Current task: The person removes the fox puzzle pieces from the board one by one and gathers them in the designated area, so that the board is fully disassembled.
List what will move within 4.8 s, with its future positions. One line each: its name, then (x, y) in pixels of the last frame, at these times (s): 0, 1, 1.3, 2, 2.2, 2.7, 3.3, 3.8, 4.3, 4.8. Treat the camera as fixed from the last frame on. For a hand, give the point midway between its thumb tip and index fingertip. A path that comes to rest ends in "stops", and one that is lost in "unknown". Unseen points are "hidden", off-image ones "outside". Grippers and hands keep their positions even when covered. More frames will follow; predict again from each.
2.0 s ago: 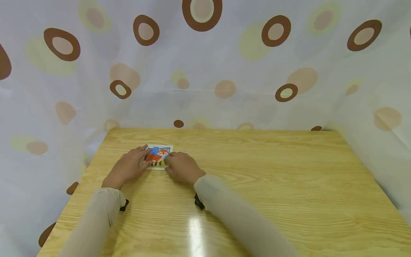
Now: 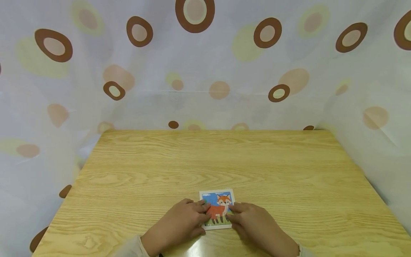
puzzle piece with sky and treetop: hidden (211, 201) (211, 201) (212, 201) (216, 184) (222, 162) stops
left hand: (213, 221) (211, 211) stops
right hand: (233, 216) (213, 201) (216, 198) (217, 194) (221, 180) (227, 159) (226, 155) (220, 183) (220, 198) (220, 197)

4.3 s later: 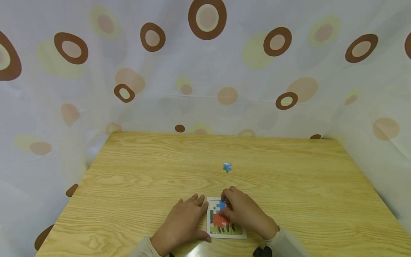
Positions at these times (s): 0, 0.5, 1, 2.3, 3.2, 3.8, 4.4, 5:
puzzle piece with sky and fox ear: (223, 206) (223, 205) (226, 200) (239, 166) stops
right hand: (224, 204) (225, 203) (228, 199) (242, 164) (235, 197) (237, 203) (237, 202) (239, 198)

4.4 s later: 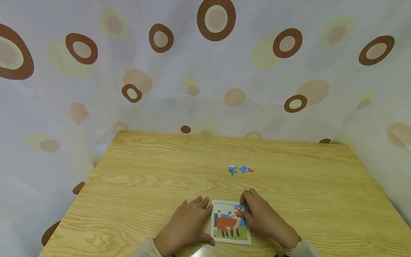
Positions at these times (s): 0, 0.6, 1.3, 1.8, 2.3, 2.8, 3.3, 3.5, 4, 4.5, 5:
puzzle piece with fox face: (240, 210) (245, 205) (270, 171) (263, 169) stops
puzzle piece with tree trunk and fox back: (220, 221) (220, 221) (220, 221) (220, 221) (220, 221) (220, 221) (220, 221) (219, 219) (220, 220) (220, 220) (227, 207)
right hand: (242, 206) (245, 202) (268, 169) (264, 166) (264, 167) (238, 190) (220, 213) (220, 215) (222, 215) (223, 215) (229, 203)

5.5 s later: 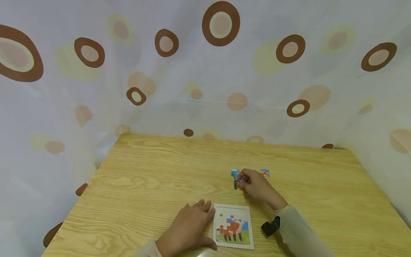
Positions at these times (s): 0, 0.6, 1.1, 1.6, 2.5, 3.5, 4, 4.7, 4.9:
puzzle piece with red fox body: (232, 226) (232, 226) (232, 226) (232, 226) (231, 224) (234, 220) (255, 195) (255, 187) (254, 187)
right hand: (241, 181) (240, 186) (242, 187) (232, 213) (234, 217) (237, 211) (258, 188) (256, 180) (255, 182)

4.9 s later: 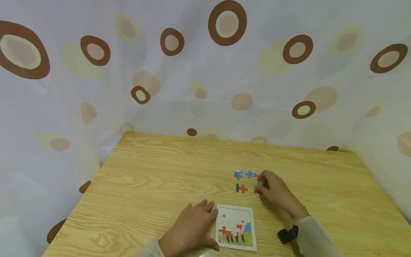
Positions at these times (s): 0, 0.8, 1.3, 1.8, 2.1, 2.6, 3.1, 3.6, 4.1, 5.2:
puzzle piece with white fox chest: (245, 227) (245, 227) (245, 227) (245, 227) (245, 228) (245, 228) (246, 227) (255, 210) (272, 195) (271, 193)
right hand: (259, 183) (259, 186) (252, 205) (249, 220) (249, 223) (250, 223) (250, 223) (259, 206) (276, 193) (273, 190)

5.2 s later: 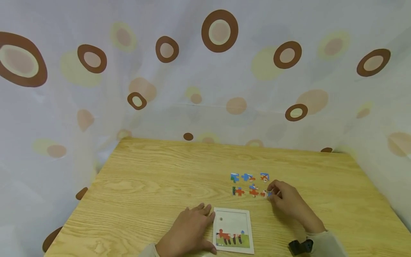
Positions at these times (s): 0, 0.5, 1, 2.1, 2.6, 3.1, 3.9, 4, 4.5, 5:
puzzle piece with fox tail and grass: (222, 238) (222, 238) (220, 237) (222, 238) (242, 205) (242, 203) (239, 204) stops
right hand: (269, 192) (232, 214) (222, 231) (224, 230) (242, 199) (241, 201) (240, 206) (237, 213) (232, 240) (235, 245)

